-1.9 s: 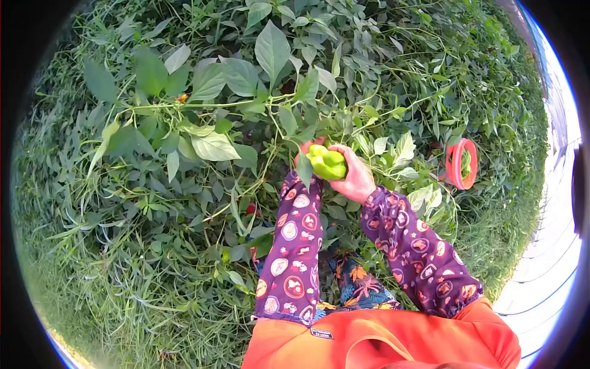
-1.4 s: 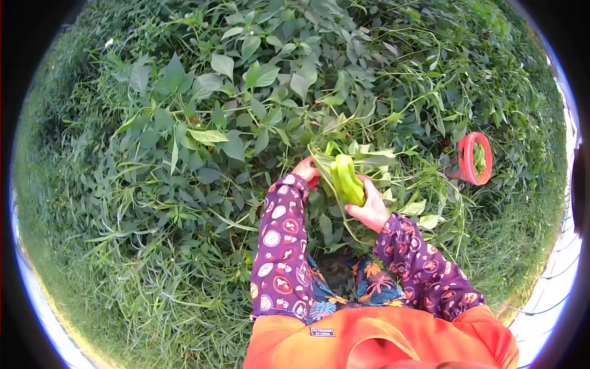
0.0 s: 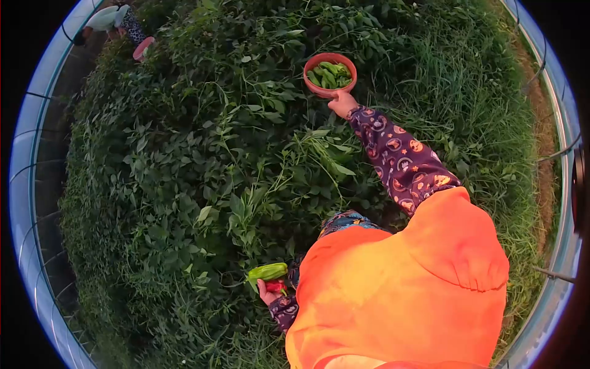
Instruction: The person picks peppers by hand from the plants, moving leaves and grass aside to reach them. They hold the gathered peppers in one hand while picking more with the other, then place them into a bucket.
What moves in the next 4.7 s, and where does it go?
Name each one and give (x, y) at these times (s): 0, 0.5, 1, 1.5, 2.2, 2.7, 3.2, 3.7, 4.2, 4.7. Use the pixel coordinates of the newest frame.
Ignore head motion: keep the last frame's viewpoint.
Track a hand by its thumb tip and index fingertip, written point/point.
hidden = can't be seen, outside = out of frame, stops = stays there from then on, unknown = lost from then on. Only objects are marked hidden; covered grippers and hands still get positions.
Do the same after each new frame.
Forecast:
bunch of green peppers: (268, 273) (288, 216) (342, 88) hidden hidden hidden hidden hidden hidden hidden
red pepper: (275, 287) (288, 244) (276, 267) (275, 260) (327, 105) (344, 79) hidden hidden hidden hidden
left hand: (257, 279)/(257, 270) (284, 224)/(273, 209) (260, 260)/(266, 258) (271, 261)/(265, 253) (275, 241)/(272, 232) (270, 281)/(271, 277) (283, 294)/(283, 291) (274, 308)/(275, 306) (253, 331)/(255, 331) (252, 319)/(253, 315)
right hand: (329, 103)/(331, 94) (297, 224)/(290, 211) (342, 83)/(342, 86) (330, 162)/(331, 159) (341, 102)/(332, 109) (319, 196)/(319, 198) (320, 197)/(320, 196) (276, 236)/(276, 235) (242, 295)/(244, 292) (246, 273)/(249, 271)

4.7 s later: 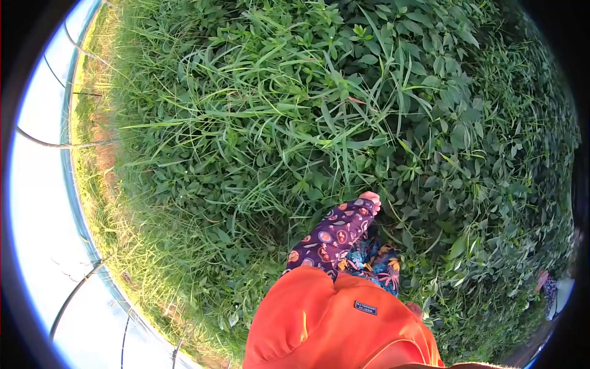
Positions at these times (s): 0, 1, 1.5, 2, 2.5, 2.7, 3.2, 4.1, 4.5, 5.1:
long light green pepper: hidden hidden hidden (385, 167) (383, 166) (383, 166) (382, 198) (388, 205) (433, 207) (405, 201)
left hand: (379, 198)/(381, 196) (433, 190)/(428, 183) (422, 234)/(423, 228) (389, 258)/(397, 251) (396, 175)/(397, 171) (379, 169)/(378, 163) (371, 191)/(377, 186) (387, 215)/(388, 200) (426, 217)/(431, 202) (407, 209)/(402, 206)
right hand: (409, 306)/(407, 303) (385, 262)/(383, 259) (423, 228)/(425, 221) (395, 221)/(395, 214) (417, 232)/(417, 230) (403, 230)/(400, 227) (396, 225)/(396, 216) (448, 175)/(451, 174) (405, 213)/(409, 205) (402, 224)/(410, 214)

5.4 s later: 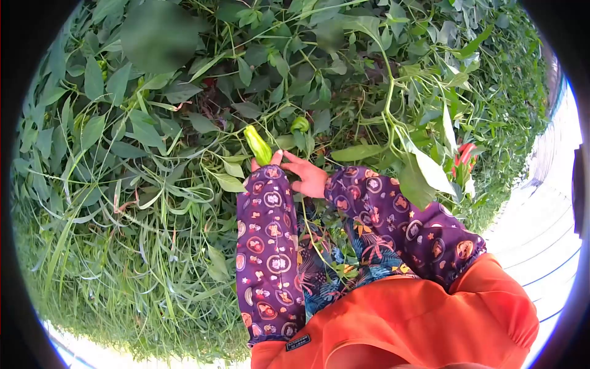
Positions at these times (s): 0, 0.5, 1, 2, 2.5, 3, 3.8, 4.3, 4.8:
long light green pepper: (258, 146) (263, 147) (268, 144) (278, 123) (279, 126) (279, 129) (282, 130) (279, 128) (307, 216)
left hand: (280, 151)/(269, 154) (281, 156)/(269, 156) (282, 154)/(272, 153) (275, 133)/(266, 133) (277, 136)/(267, 133) (275, 138)/(265, 135) (278, 136)/(267, 135) (280, 138)/(270, 135) (317, 208)/(296, 199)
right hand: (294, 183)/(283, 163) (277, 17)/outside (348, 119)/(347, 117) (342, 32)/(333, 23) (437, 103)/(438, 99) (418, 61)/(421, 59) outside/(332, 2) (321, 37)/(323, 24) (305, 103)/(293, 80)

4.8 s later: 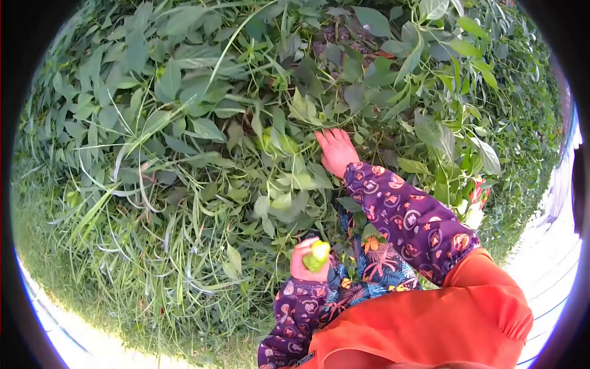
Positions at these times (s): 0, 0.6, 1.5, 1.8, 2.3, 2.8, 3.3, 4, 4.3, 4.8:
long light green pepper: (316, 256) (338, 185) (319, 222) (251, 210) (274, 188) (280, 156) (295, 148) (304, 197) (297, 222) (307, 229)
green pepper with stem: (308, 142) (308, 142) (293, 140) (295, 145) (306, 149) (297, 162) (314, 170) (318, 198) (314, 224) (321, 228)
left hand: (325, 250)/(309, 241) (326, 195)/(322, 185) (321, 232)/(313, 216) (275, 218)/(266, 199) (289, 189)/(287, 183) (291, 174)/(281, 159) (306, 162)/(306, 159) (311, 214)/(306, 195) (302, 238)/(303, 223) (314, 246)/(323, 227)
right hand: (328, 154)/(320, 132) (352, 148)/(343, 141) (299, 154)/(299, 132) (307, 166)/(304, 138) (310, 163)/(315, 140) (308, 175)/(306, 162) (326, 176)/(319, 155) (327, 189)/(317, 171) (360, 169)/(353, 151) (349, 138)/(348, 136)

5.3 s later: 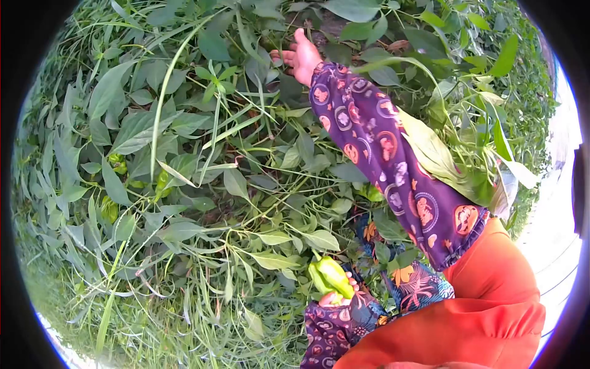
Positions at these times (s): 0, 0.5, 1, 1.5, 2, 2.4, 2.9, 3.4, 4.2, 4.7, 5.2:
long light green pepper: (320, 280) (327, 274) (262, 220) (285, 219) (293, 221) (287, 225) (255, 240) (277, 255) (285, 236) (264, 223) (283, 240)
green pepper with stem: (335, 275) (342, 269) (289, 208) (296, 207) (302, 209) (296, 215) (259, 234) (303, 267) hidden hidden (289, 257)
green pepper with stem: hidden (234, 88) (255, 129) (276, 167) (272, 174) (269, 179) (283, 182) (314, 243) (301, 231) (302, 219) (301, 211)
left hand: (332, 294)/(340, 270) (339, 287)/(346, 264) (294, 238)/(279, 205) (295, 218)/(294, 201) (303, 220)/(302, 208) (297, 227)/(295, 209) (264, 250)/(247, 218) (291, 249)/(288, 216) (312, 251)/(295, 204) (282, 222)/(276, 217) (305, 254)/(279, 229)
right hand: (297, 30)/(288, 44) (277, 145)/(259, 134) (301, 163)/(285, 156) (292, 176)/(299, 156) (277, 179)/(270, 168) (289, 186)/(289, 167) (298, 196)/(274, 168) (320, 243)/(305, 220) (325, 227)/(302, 216) (320, 227)/(304, 201) (318, 214)/(305, 197)

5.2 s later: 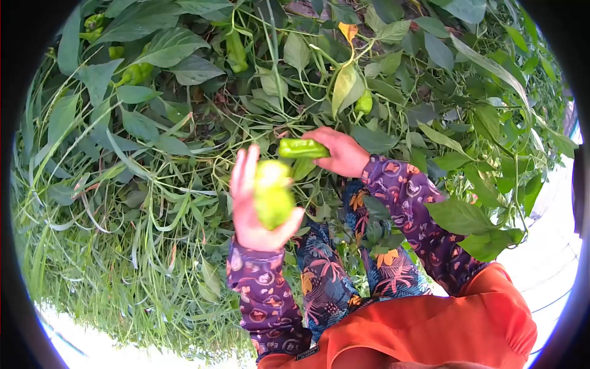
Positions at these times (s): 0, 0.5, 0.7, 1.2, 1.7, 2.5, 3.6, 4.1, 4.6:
long light green pepper: (272, 182) (300, 157) (298, 169) (299, 202) (311, 219) (269, 168) (257, 274) (268, 274) (315, 186)
green pepper with stem: (275, 207) (314, 167) (315, 179) (321, 204) (332, 222) (290, 173) (281, 281) (293, 286) (337, 202)
green pepper with stem: (303, 149) (297, 152) (295, 154) (295, 154) (295, 154) (309, 167) (289, 261) (305, 263) (345, 198)
left hand: (296, 207)/(269, 164) (303, 185)/(299, 157) (309, 195)/(312, 186) (319, 215)/(327, 212) (328, 239)/(341, 234) (277, 192)/(291, 161) (275, 296)/(293, 268) (285, 296)/(308, 271) (318, 221)/(350, 196)
right hand: (316, 160)/(306, 135) (320, 169)/(305, 143) (324, 147)/(316, 130) (308, 152)/(301, 137) (313, 140)/(311, 127) (317, 147)/(312, 137) (301, 220)/(281, 204) (314, 236)/(310, 230) (372, 56)/(375, 51)

